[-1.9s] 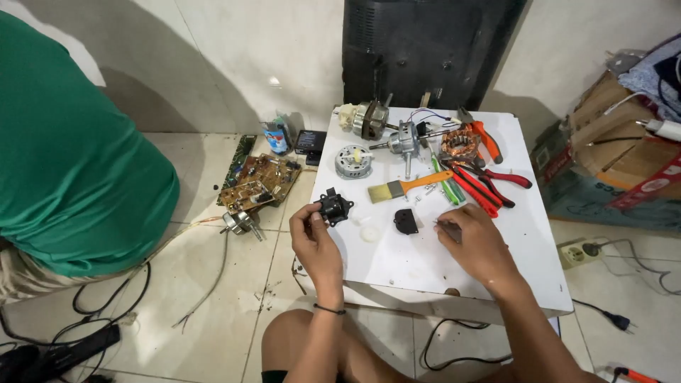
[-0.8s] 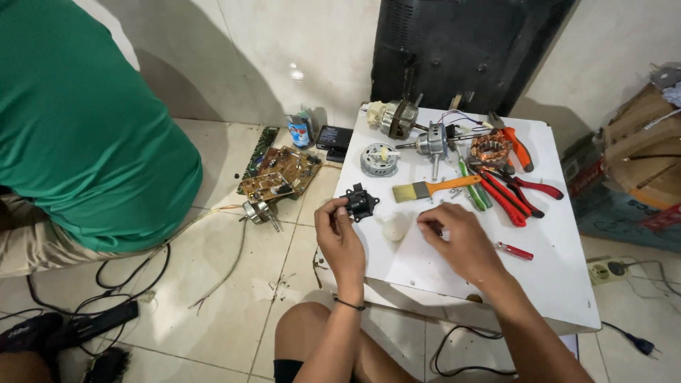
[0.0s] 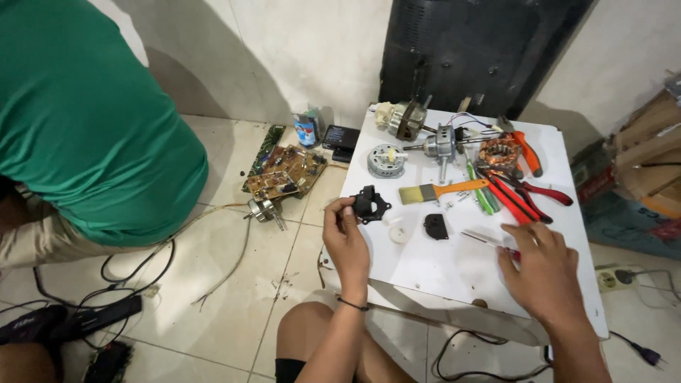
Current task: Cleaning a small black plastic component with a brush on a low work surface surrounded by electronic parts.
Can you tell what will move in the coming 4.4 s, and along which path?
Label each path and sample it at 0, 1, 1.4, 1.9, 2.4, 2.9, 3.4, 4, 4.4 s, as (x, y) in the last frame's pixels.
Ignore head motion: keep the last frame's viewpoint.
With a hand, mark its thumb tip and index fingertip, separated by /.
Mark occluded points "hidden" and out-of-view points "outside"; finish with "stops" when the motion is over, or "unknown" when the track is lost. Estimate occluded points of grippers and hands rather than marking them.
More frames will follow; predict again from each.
black plastic gearbox housing: (369, 204) (371, 201) (372, 200) (380, 205) (397, 220) (398, 224) stops
orange-handled paintbrush: (442, 190) (442, 191) (449, 188) (474, 224) (487, 237) (436, 243) (456, 231) (437, 250) (450, 245)
left hand: (349, 210)/(355, 202) (356, 197)/(356, 190) (358, 196)/(359, 188) (363, 198)/(378, 192) (385, 207)/(400, 208) (392, 212)/(398, 211) (390, 211)/(402, 216) (385, 211)/(399, 216) (381, 210)/(397, 214)
right hand: (501, 255)/(506, 229) (470, 196)/(464, 185) (479, 192)/(475, 183) (509, 235)/(500, 226) (490, 244)/(511, 236) (426, 253)/(434, 241) (456, 233)/(462, 222) (429, 255)/(436, 247) (444, 253)/(447, 242)

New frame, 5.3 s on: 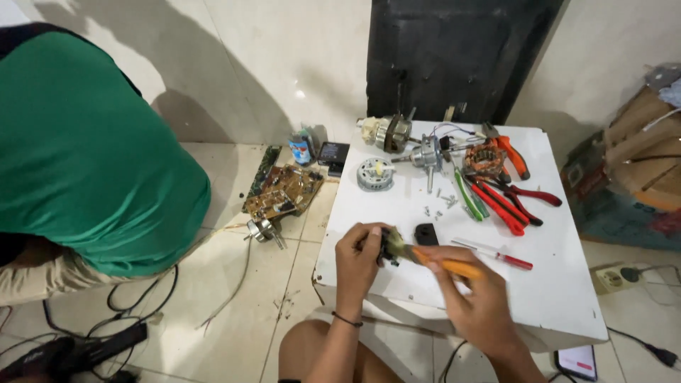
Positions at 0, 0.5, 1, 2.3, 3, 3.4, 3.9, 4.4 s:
black plastic gearbox housing: (387, 247) (393, 246) (391, 247) (389, 253) (392, 242) (421, 215) (457, 184) (464, 178)
orange-handled paintbrush: (433, 259) (452, 257) (466, 263) (469, 260) (464, 248) (498, 220) (560, 241) (544, 251)
left hand: (378, 230)/(391, 233) (382, 229)/(394, 232) (380, 232)/(392, 234) (381, 233)/(394, 237) (414, 266)/(400, 230) (402, 251)/(394, 229) (402, 244)/(397, 234) (452, 192)/(453, 179)
right hand: (433, 269)/(430, 255) (446, 265)/(449, 255) (458, 270)/(465, 261) (469, 267)/(476, 253) (463, 249)/(467, 229) (499, 220)/(510, 207) (586, 244)/(586, 239) (566, 250)/(565, 242)

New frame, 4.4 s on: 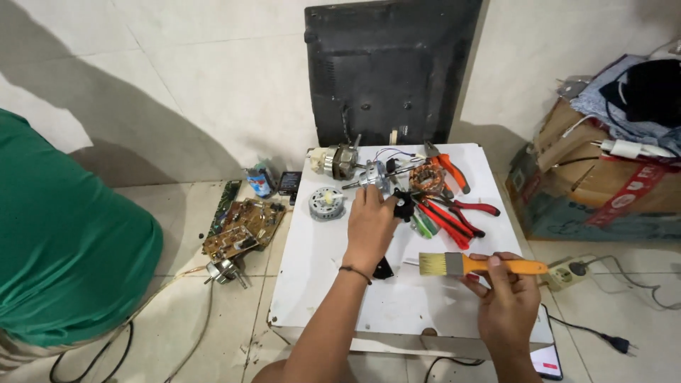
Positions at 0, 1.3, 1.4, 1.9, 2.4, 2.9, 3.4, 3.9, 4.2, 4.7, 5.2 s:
black plastic gearbox housing: (402, 204) (370, 277) (368, 278) (373, 283) (370, 287) (369, 287) (370, 287) (380, 282) (376, 285) (374, 283) (369, 277)
orange-handled paintbrush: (481, 265) (471, 274) (434, 303) (449, 294) (430, 290) (418, 303) (432, 291) (504, 279) (490, 283) (505, 288) (474, 271)
left hand: (395, 218)/(394, 205) (391, 302)/(358, 266) (391, 302)/(375, 258) (395, 305)/(378, 266) (398, 311)/(381, 269) (396, 312)/(380, 269) (399, 313)/(383, 267) (397, 312)/(379, 267) (395, 308)/(374, 269) (393, 303)/(370, 273) (383, 300)/(363, 264)
right hand: (498, 262)/(498, 254) (479, 275)/(484, 267) (432, 315)/(441, 306) (441, 299)/(452, 292) (431, 304)/(427, 295) (420, 313)/(413, 301) (435, 303)/(431, 288) (512, 283)/(526, 272) (479, 288)/(488, 280) (505, 287)/(522, 279) (492, 268)/(491, 255)

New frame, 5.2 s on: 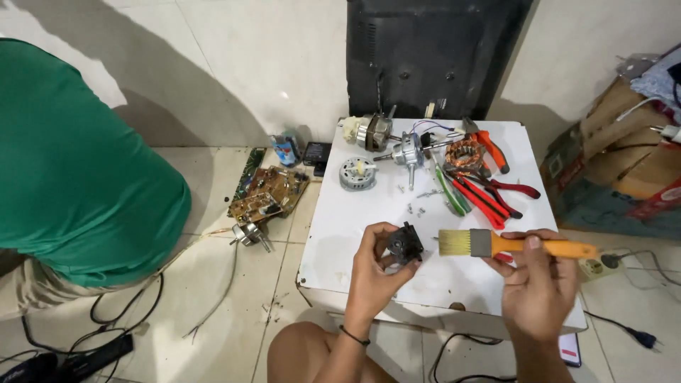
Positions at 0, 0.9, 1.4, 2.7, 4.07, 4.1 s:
orange-handled paintbrush: (516, 246) (480, 260) (494, 244) (485, 245) (488, 234) (479, 238)
left hand: (416, 268)/(397, 231) (411, 264)/(405, 225) (403, 258)/(389, 217) (417, 258)/(402, 226) (412, 271)/(417, 233) (412, 272)/(417, 233)
right hand: (537, 244)/(536, 231) (481, 258)/(481, 254) (515, 239)/(511, 231) (478, 250)/(480, 239) (486, 242)/(490, 229) (474, 244)/(481, 229)

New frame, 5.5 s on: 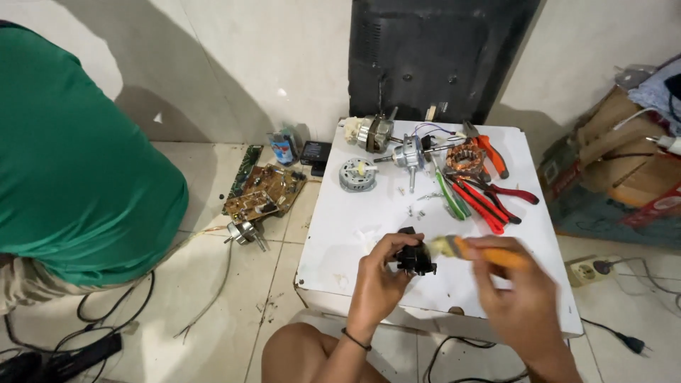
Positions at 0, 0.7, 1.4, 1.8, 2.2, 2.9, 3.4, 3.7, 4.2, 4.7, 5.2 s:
black plastic gearbox housing: (415, 259) (416, 259) (404, 245) (404, 244) (408, 243) (412, 249) stops
orange-handled paintbrush: (479, 252) (482, 252) (489, 247) (483, 254) (492, 252) (511, 241) (474, 241) (490, 231) (506, 245) (512, 254) (478, 250)
left hand: (418, 277)/(416, 244) (412, 277)/(418, 245) (398, 268)/(408, 228) (416, 259)/(408, 227) (425, 268)/(406, 226) (425, 274)/(414, 235) (423, 278)/(416, 226) (425, 280)/(417, 228) stops
right hand: (469, 258)/(485, 248) (476, 263)/(480, 249) (515, 247)/(506, 239) (498, 252)/(499, 241) (506, 250)/(509, 243) (517, 247)/(518, 229) (476, 245)/(475, 233) (481, 236)/(478, 225) (506, 245)/(503, 235) (508, 257)/(509, 246) (499, 245)/(489, 237)

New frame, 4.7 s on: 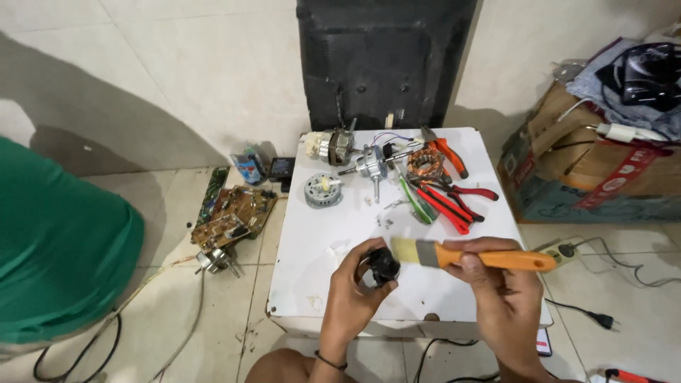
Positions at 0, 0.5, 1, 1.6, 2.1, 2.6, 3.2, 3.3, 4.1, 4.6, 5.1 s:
orange-handled paintbrush: (471, 256) (446, 252) (446, 251) (476, 249) (440, 255) (441, 256) (463, 262) (457, 255) (436, 259) (439, 253) (459, 247)
right hand: (468, 260)/(467, 248) (464, 245)/(454, 238) (463, 244)/(454, 237) (474, 253)/(472, 239) (429, 267)/(427, 254) (433, 270)/(429, 258) (456, 269)/(452, 257) (447, 263)/(442, 251) (430, 266)/(425, 255) (437, 255)/(432, 250) (460, 244)/(452, 239)

